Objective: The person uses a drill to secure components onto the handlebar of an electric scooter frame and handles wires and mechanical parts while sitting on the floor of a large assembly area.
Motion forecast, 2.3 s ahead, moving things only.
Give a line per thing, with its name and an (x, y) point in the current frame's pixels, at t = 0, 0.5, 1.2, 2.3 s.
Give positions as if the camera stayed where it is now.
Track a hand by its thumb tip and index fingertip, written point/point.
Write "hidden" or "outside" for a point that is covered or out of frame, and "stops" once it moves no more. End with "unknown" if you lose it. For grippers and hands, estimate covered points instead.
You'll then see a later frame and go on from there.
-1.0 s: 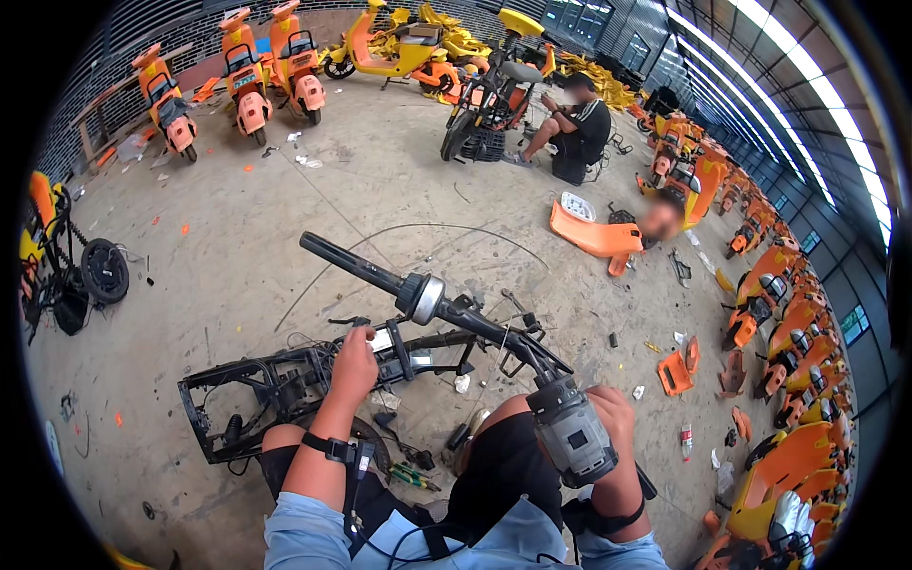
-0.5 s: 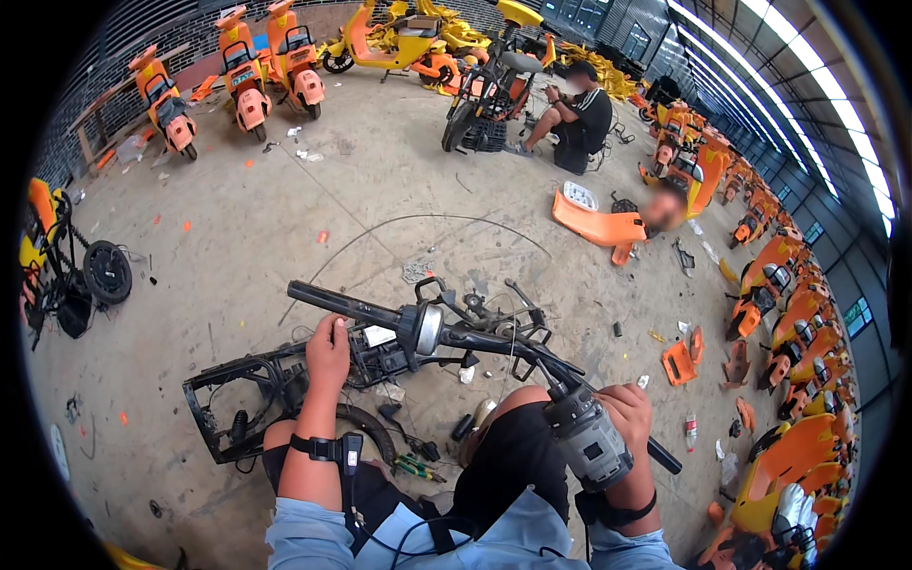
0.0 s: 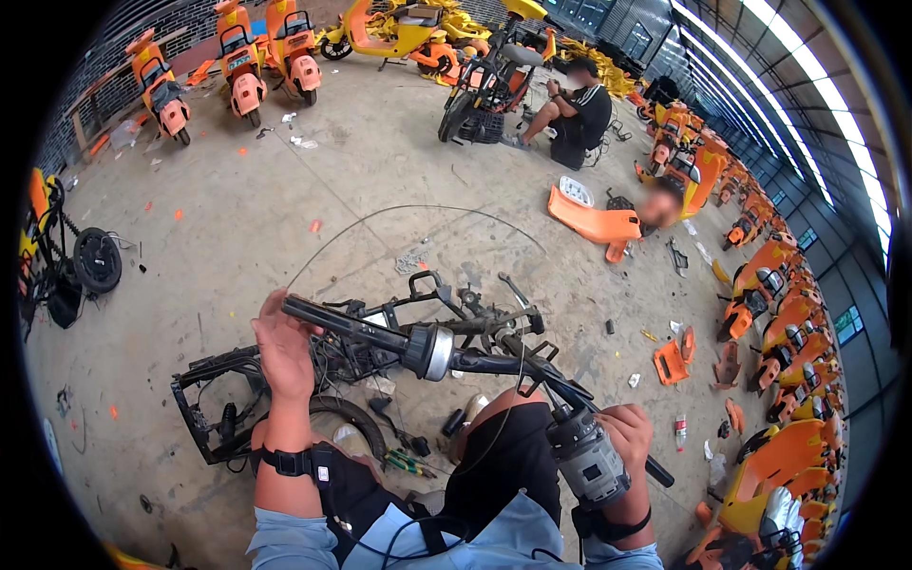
gray cordless drill: (586, 456) (586, 453) (585, 453) (554, 447)
black scooter handlebar with stem: (477, 362) (476, 347) (475, 355) (470, 336)
left hand: (253, 319)/(283, 291) (284, 322)/(282, 271) (297, 321)/(288, 289) (326, 311)/(319, 313)
right hand: (585, 440)/(588, 417) (583, 439)/(587, 415) (584, 437)/(587, 414) (564, 456)/(569, 419)

